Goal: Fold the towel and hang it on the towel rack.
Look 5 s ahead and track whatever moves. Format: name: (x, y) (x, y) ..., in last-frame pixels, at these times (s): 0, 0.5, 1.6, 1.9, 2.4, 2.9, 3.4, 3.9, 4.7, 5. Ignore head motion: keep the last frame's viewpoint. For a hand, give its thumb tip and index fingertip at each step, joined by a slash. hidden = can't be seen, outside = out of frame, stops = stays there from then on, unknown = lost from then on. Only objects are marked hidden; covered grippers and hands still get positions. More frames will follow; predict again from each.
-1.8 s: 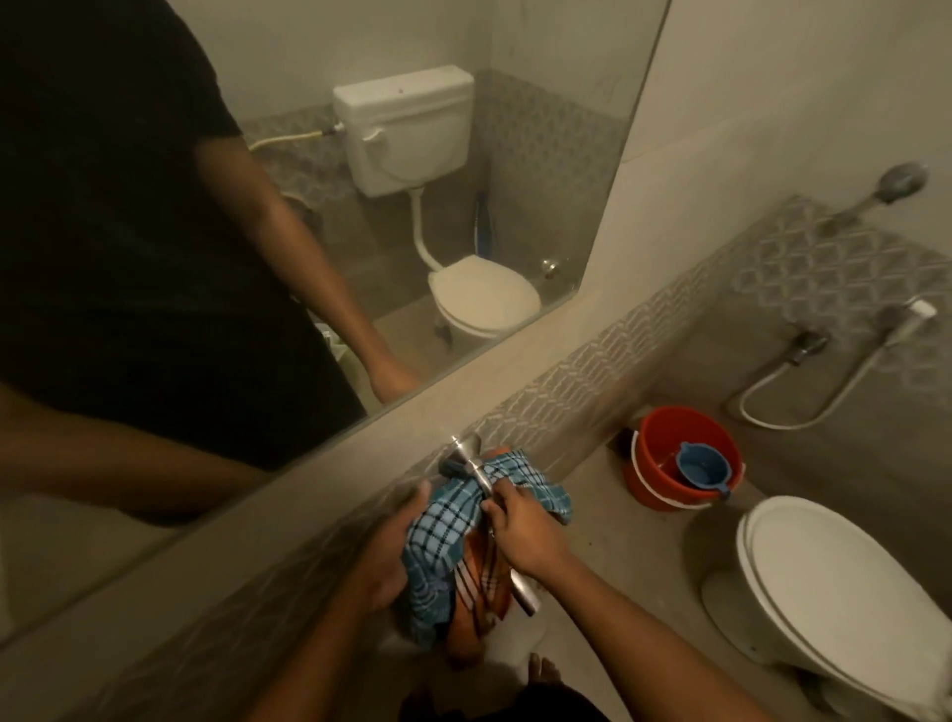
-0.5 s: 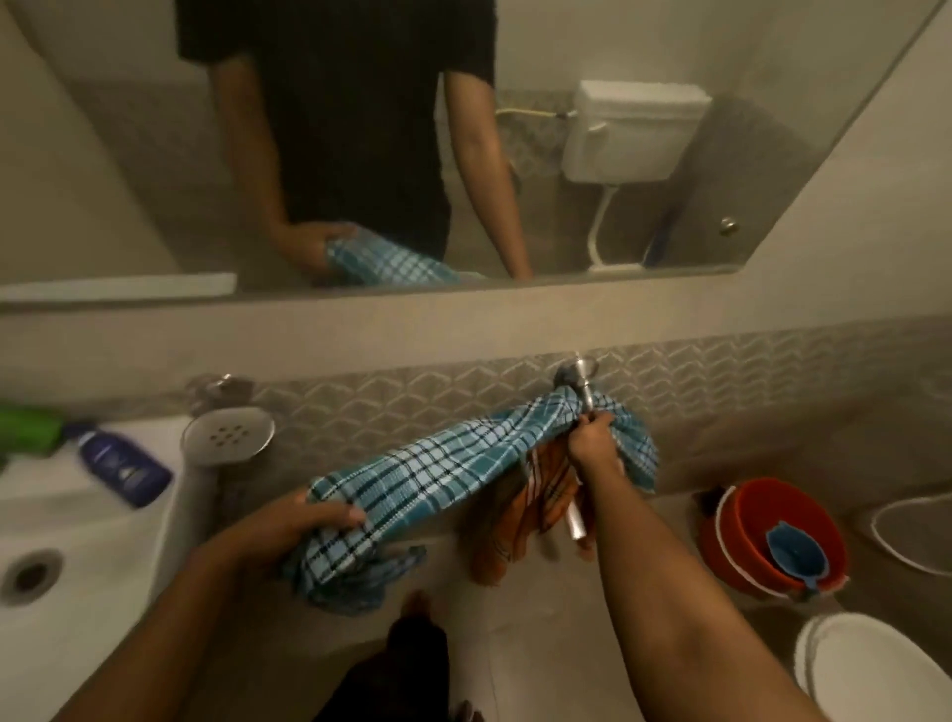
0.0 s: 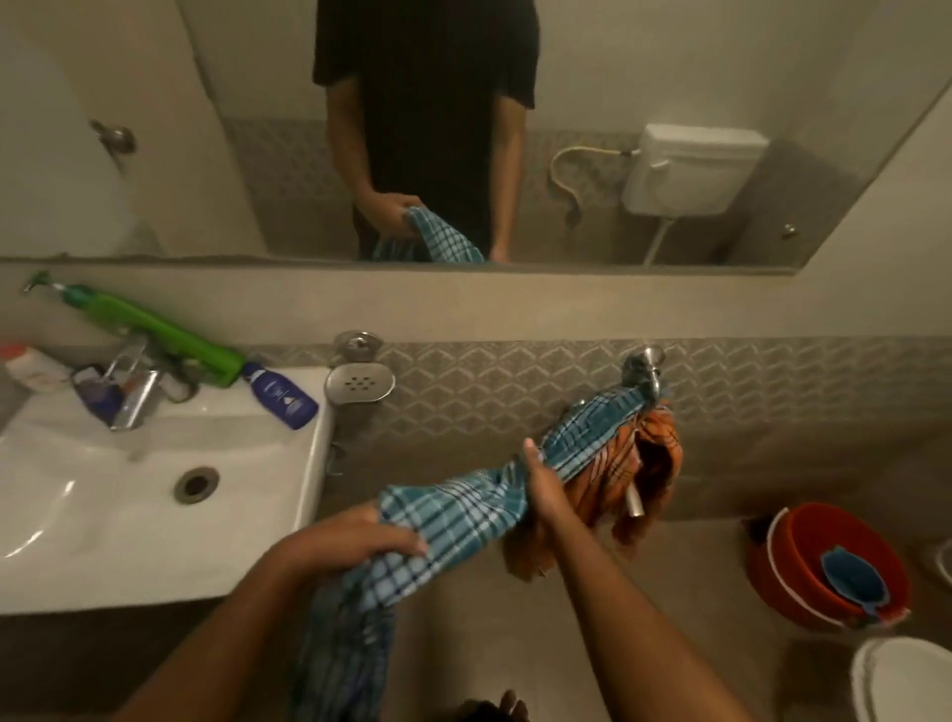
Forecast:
blue plaid towel: (446, 521) (333, 670) outside outside outside (371, 717) (375, 658) (391, 666) outside (507, 682)
left hand: (439, 556)/(442, 517) (307, 704)/(324, 653) (393, 671)/(417, 617) (355, 608)/(376, 592) (311, 624)/(340, 550) (281, 541)/(276, 545) (342, 518)/(335, 546) (367, 514)/(332, 557) (403, 633)/(388, 634) (350, 629)/(341, 623)
right hand: (523, 441)/(513, 477) (413, 620)/(415, 593) (459, 633)/(512, 567) (375, 702)/(377, 624) (324, 672)/(357, 657) (448, 638)/(488, 632) (507, 545)/(505, 540) (512, 539)/(516, 555) (531, 533)/(529, 567) (778, 522)/(784, 532)

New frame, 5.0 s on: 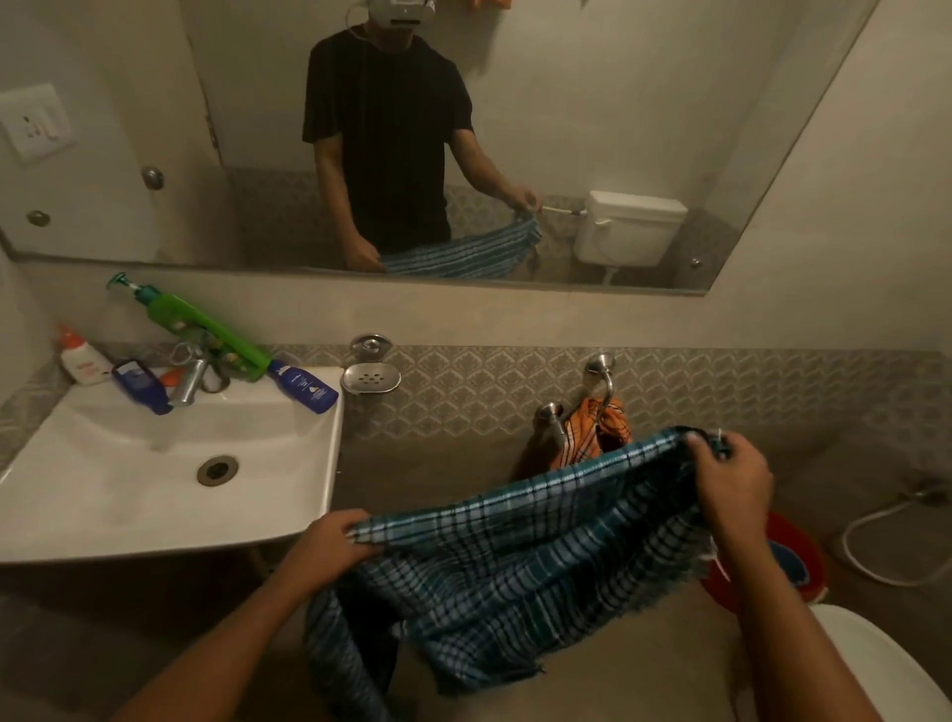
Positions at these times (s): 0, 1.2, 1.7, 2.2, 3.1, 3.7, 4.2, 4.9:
blue plaid towel: (513, 566) (501, 586) (424, 618) (378, 628) (386, 666) (365, 647) (361, 614) (317, 617)
left hand: (381, 553)/(375, 546) (372, 555)/(343, 565) (425, 567)/(411, 545) (329, 525)/(332, 514) (371, 533)/(386, 532) (325, 535)/(329, 536) (323, 554)/(315, 545) (292, 533)/(292, 523)
right hand: (688, 427)/(695, 443) (668, 452)/(685, 469) (447, 543)/(468, 528) (459, 558)/(473, 539) (396, 584)/(414, 564) (398, 550)/(400, 559) (400, 518)/(426, 554) (387, 502)/(402, 529)

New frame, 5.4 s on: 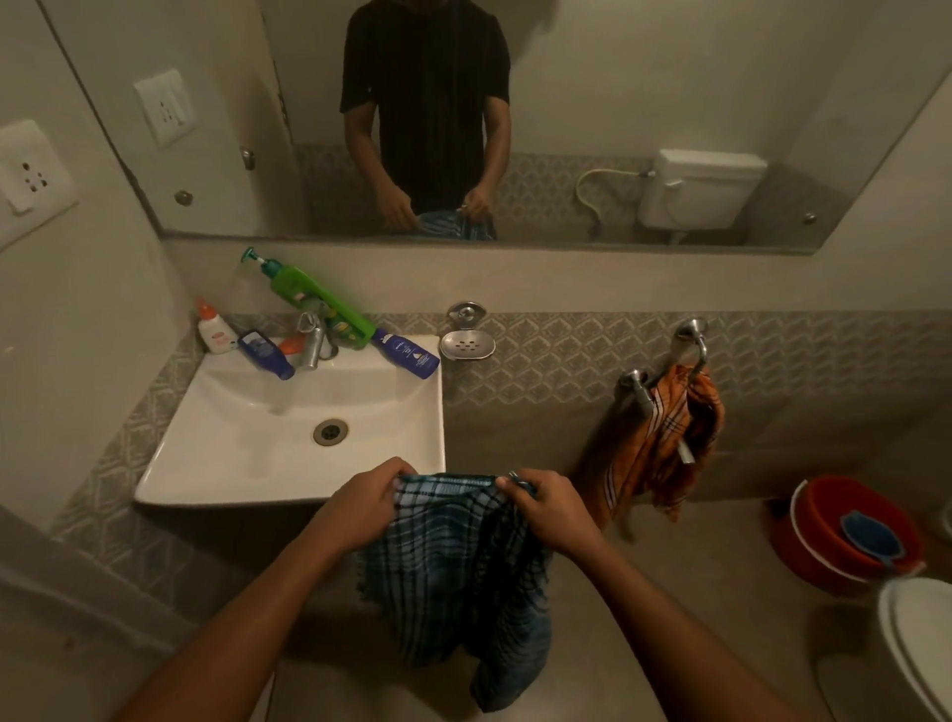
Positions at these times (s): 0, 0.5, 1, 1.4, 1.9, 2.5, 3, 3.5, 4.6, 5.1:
blue plaid towel: (454, 573) (462, 610) (467, 584) (494, 600) (529, 656) (527, 667) (493, 661) (420, 616) (383, 541) (417, 484)
left hand: (408, 479)/(417, 483) (321, 472)/(312, 480) (230, 524)/(230, 535) (441, 567)/(446, 591) (506, 611)/(504, 593) (503, 619)/(497, 600) (459, 588)/(483, 587) (310, 468)/(308, 459) (53, 442)/(44, 462) (120, 366)/(134, 370)
right hand: (500, 479)/(506, 503) (615, 517)/(614, 485) (683, 496)/(684, 505) (544, 551)/(547, 574) (509, 605)/(498, 618) (481, 609)/(490, 618) (461, 647)/(440, 613) (483, 624)/(494, 612) (632, 436)/(623, 433) (688, 366)/(679, 347)

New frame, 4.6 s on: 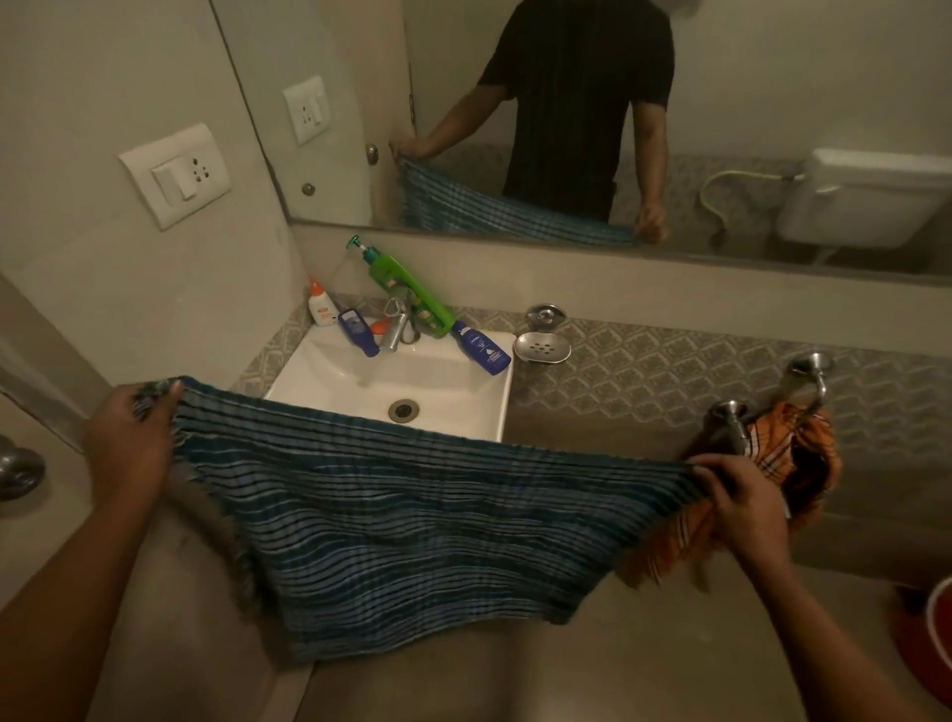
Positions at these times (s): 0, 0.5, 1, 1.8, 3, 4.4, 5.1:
blue plaid towel: (416, 521) (449, 475) (562, 485) (571, 457) (603, 411) (624, 555) (644, 511)
left hand: (179, 381)/(174, 395) (229, 328)/(241, 332) (586, 279)/(604, 299) (626, 278)/(585, 255) (478, 230)/(474, 218) (521, 482)/(505, 441) (523, 434)/(526, 403)
right hand: (699, 474)/(689, 470) (771, 409)/(763, 386) (590, 304)/(607, 293) (618, 308)/(615, 315) (854, 291)/(853, 307) (766, 546)/(793, 534) (781, 522)/(805, 481)

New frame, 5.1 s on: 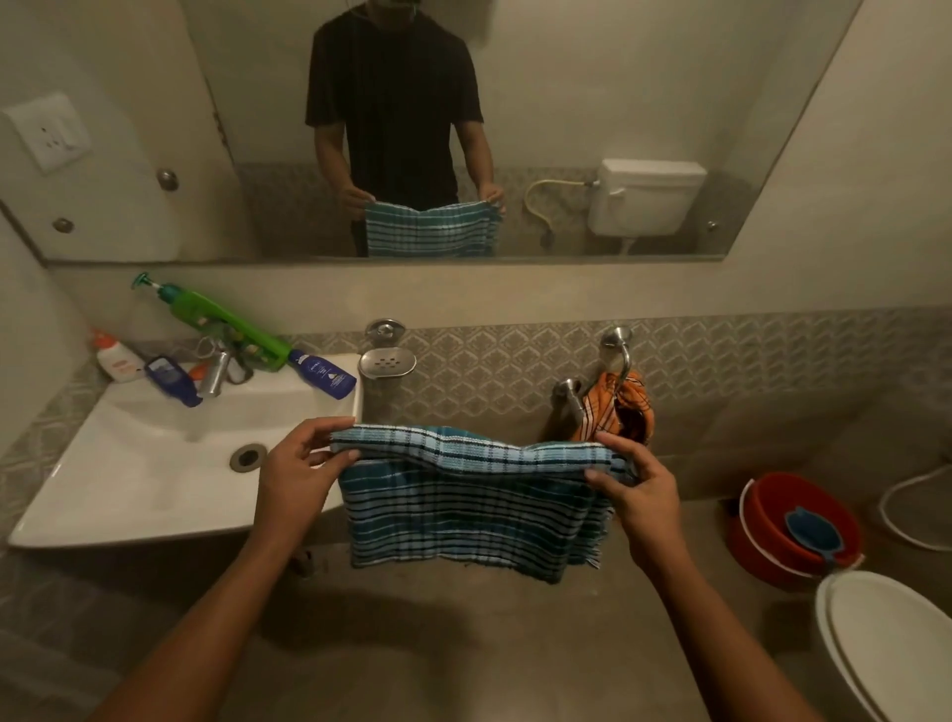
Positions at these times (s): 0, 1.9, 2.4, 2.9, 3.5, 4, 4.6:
blue plaid towel: (476, 499) hidden (451, 375) (425, 404) (397, 427) (467, 472) (593, 472)

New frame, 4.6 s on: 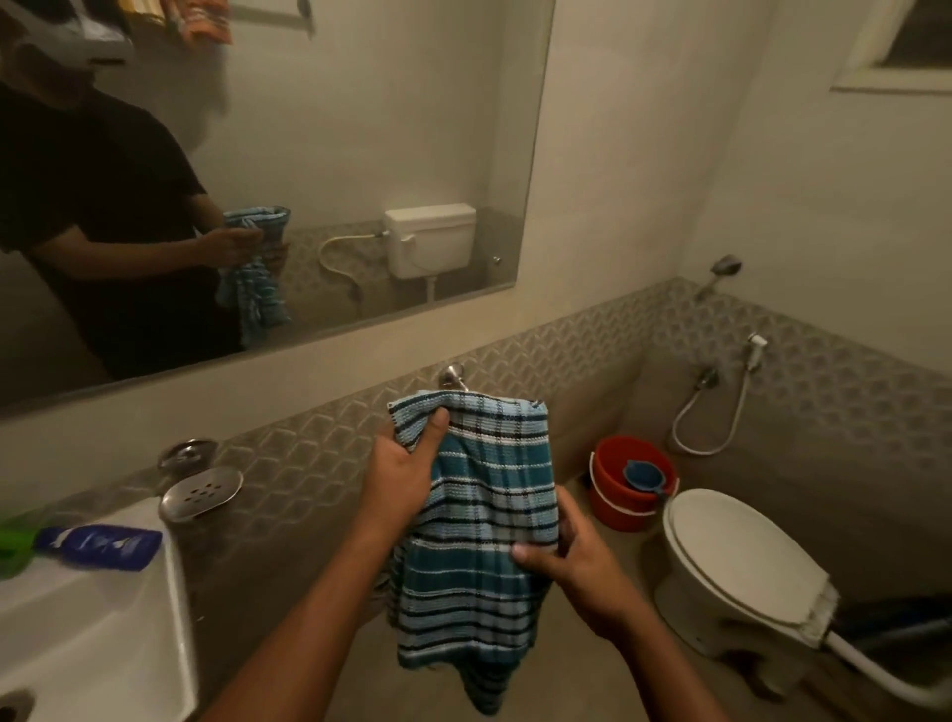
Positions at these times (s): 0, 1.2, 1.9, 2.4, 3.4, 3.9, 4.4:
blue plaid towel: (476, 536) (942, 455) outside hidden hidden hidden hidden
left hand: (443, 413)/(451, 436) outside outside unknown
right hand: (509, 556)/(518, 494) outside unknown

